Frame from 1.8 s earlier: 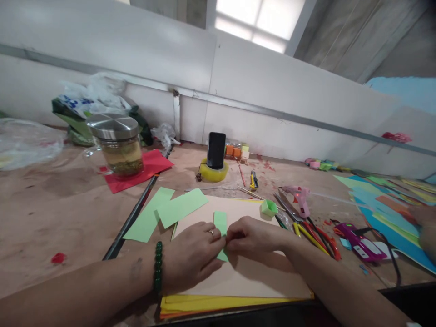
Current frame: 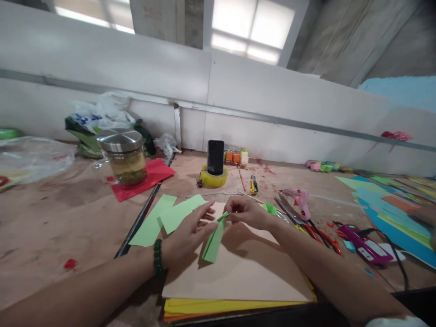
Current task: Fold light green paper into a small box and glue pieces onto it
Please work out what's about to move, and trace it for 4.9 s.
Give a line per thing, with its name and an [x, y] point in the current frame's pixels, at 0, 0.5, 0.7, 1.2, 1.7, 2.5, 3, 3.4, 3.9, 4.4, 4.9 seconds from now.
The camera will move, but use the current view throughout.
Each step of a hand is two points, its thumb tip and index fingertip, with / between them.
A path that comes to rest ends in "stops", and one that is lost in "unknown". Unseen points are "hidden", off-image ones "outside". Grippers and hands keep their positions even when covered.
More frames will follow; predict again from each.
light green folded paper square: [215, 239] [217, 223] [215, 223] [216, 226] [224, 242] [234, 231] [227, 224] [229, 227] [233, 226] [230, 227] [230, 230]
left hand: [217, 226]/[221, 212] [228, 235]/[222, 226] [219, 214]/[216, 228] [221, 219]/[220, 228] [222, 233]/[222, 211] [215, 235]/[223, 234] [221, 265]/[220, 259] [220, 266]/[219, 261] [218, 267]/[217, 261] [217, 267]/[212, 267] [216, 248]/[219, 246]
right hand: [222, 218]/[229, 216] [218, 225]/[219, 204] [225, 213]/[227, 196] [223, 218]/[224, 201] [229, 227]/[217, 206] [236, 225]/[223, 213] [231, 241]/[237, 242] [242, 238]/[248, 233] [248, 229]/[255, 228] [247, 234]/[252, 233] [236, 223]/[234, 224]

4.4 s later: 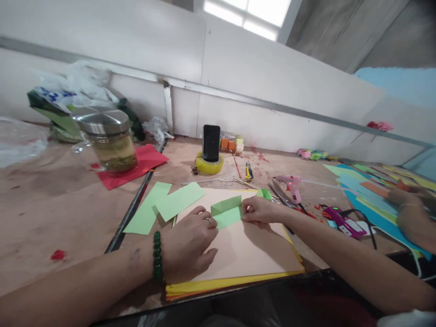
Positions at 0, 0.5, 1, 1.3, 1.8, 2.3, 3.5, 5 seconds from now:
light green folded paper square: [227, 213] [228, 215] [229, 208] [225, 214] [224, 208] [213, 207] [220, 211] [224, 211]
left hand: [216, 249]/[211, 249] [214, 232]/[218, 230] [213, 222]/[219, 216] [219, 228]/[220, 195] [216, 211]/[223, 201] [211, 207]/[209, 198] [206, 235]/[216, 224] [211, 228]/[213, 225]
right hand: [243, 218]/[247, 217] [233, 208]/[231, 209] [236, 208]/[240, 211] [227, 222]/[233, 220] [230, 210]/[228, 198] [246, 208]/[239, 196] [233, 222]/[226, 220] [242, 215]/[246, 227]

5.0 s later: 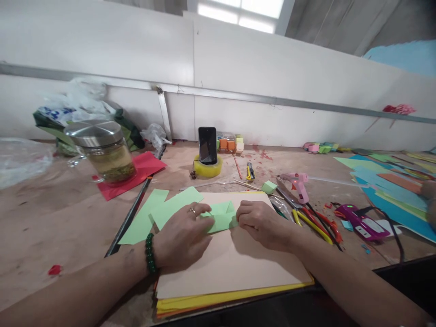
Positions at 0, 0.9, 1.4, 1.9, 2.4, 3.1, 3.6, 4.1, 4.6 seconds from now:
light green folded paper square: [221, 217] [217, 228] [217, 225] [221, 222] [221, 219] [223, 219] [228, 197] [226, 212] [227, 212]
left hand: [207, 236]/[209, 233] [190, 222]/[205, 227] [193, 213]/[208, 210] [207, 236]/[217, 240] [209, 227]/[216, 227] [207, 229]/[212, 217] [208, 201]/[212, 202] [209, 212]/[213, 180] [222, 217]/[215, 187]
right hand: [241, 220]/[246, 233] [235, 211]/[225, 212] [235, 222]/[230, 226] [231, 236]/[224, 234] [230, 223]/[227, 218] [241, 200]/[236, 197] [237, 198]/[234, 194] [231, 209]/[224, 201] [235, 196]/[231, 188]

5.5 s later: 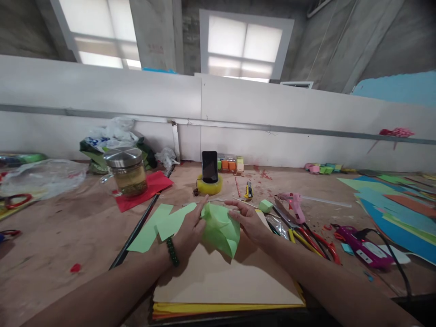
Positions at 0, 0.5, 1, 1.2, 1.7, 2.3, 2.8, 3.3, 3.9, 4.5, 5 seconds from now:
light green folded paper square: [221, 229] [221, 224] [221, 220] [223, 224] [223, 218] [217, 214] [219, 214] [215, 209] [227, 244] [220, 216] [219, 248]
left hand: [202, 221]/[209, 197] [212, 217]/[211, 202] [211, 217]/[213, 214] [214, 222]/[216, 218] [214, 224]/[217, 218] [212, 214]/[210, 208] [216, 217]/[214, 208] [210, 209]/[205, 201] [216, 234]/[221, 223] [220, 219]/[219, 225] [215, 236]/[216, 239]
right hand: [229, 211]/[225, 203] [233, 204]/[231, 199] [226, 212]/[231, 194] [224, 217]/[230, 194] [223, 219]/[231, 195] [228, 217]/[231, 208] [231, 219]/[231, 210] [241, 207]/[242, 209] [238, 218]/[228, 211] [228, 214]/[227, 205] [233, 229]/[235, 229]

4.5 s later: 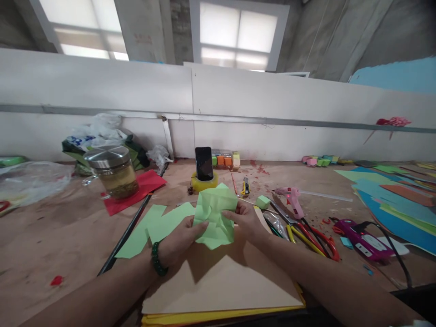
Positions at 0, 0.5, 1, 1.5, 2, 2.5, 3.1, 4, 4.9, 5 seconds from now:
light green folded paper square: [215, 216] [214, 250] [210, 244] [218, 234] [209, 249] [210, 245] [210, 237] [218, 236] [221, 243] [223, 243]
left hand: [213, 221]/[214, 226] [210, 238]/[210, 241] [204, 236]/[202, 237] [194, 248]/[205, 241] [206, 240]/[193, 247] [205, 234]/[196, 241] [209, 221]/[210, 226] [212, 222]/[211, 224] [213, 226]/[216, 229] [214, 228]/[216, 229]
right hand: [222, 214]/[222, 204] [228, 230]/[231, 229] [220, 230]/[227, 229] [226, 218]/[228, 220] [220, 235]/[216, 225] [223, 224]/[221, 223] [234, 214]/[223, 215] [233, 215]/[232, 202] [233, 218]/[230, 217] [233, 218]/[231, 218]

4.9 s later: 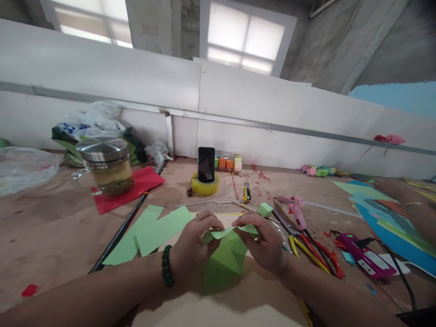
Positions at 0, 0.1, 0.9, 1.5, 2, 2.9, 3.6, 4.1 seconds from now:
light green folded paper square: [225, 255] [227, 255] [228, 247] [226, 240] [216, 227] [223, 232] [221, 233] [220, 239]
left hand: [216, 234]/[220, 238] [217, 237]/[220, 238] [212, 233]/[216, 237] [216, 228]/[219, 236] [212, 211]/[212, 210] [215, 223]/[213, 217] [212, 223]/[213, 215] [211, 220]/[211, 221]
right hand: [239, 227]/[237, 227] [239, 227]/[238, 227] [237, 228]/[238, 229] [232, 216]/[235, 221] [225, 204]/[227, 203] [219, 213]/[221, 201] [218, 223]/[214, 203] [223, 210]/[227, 212]

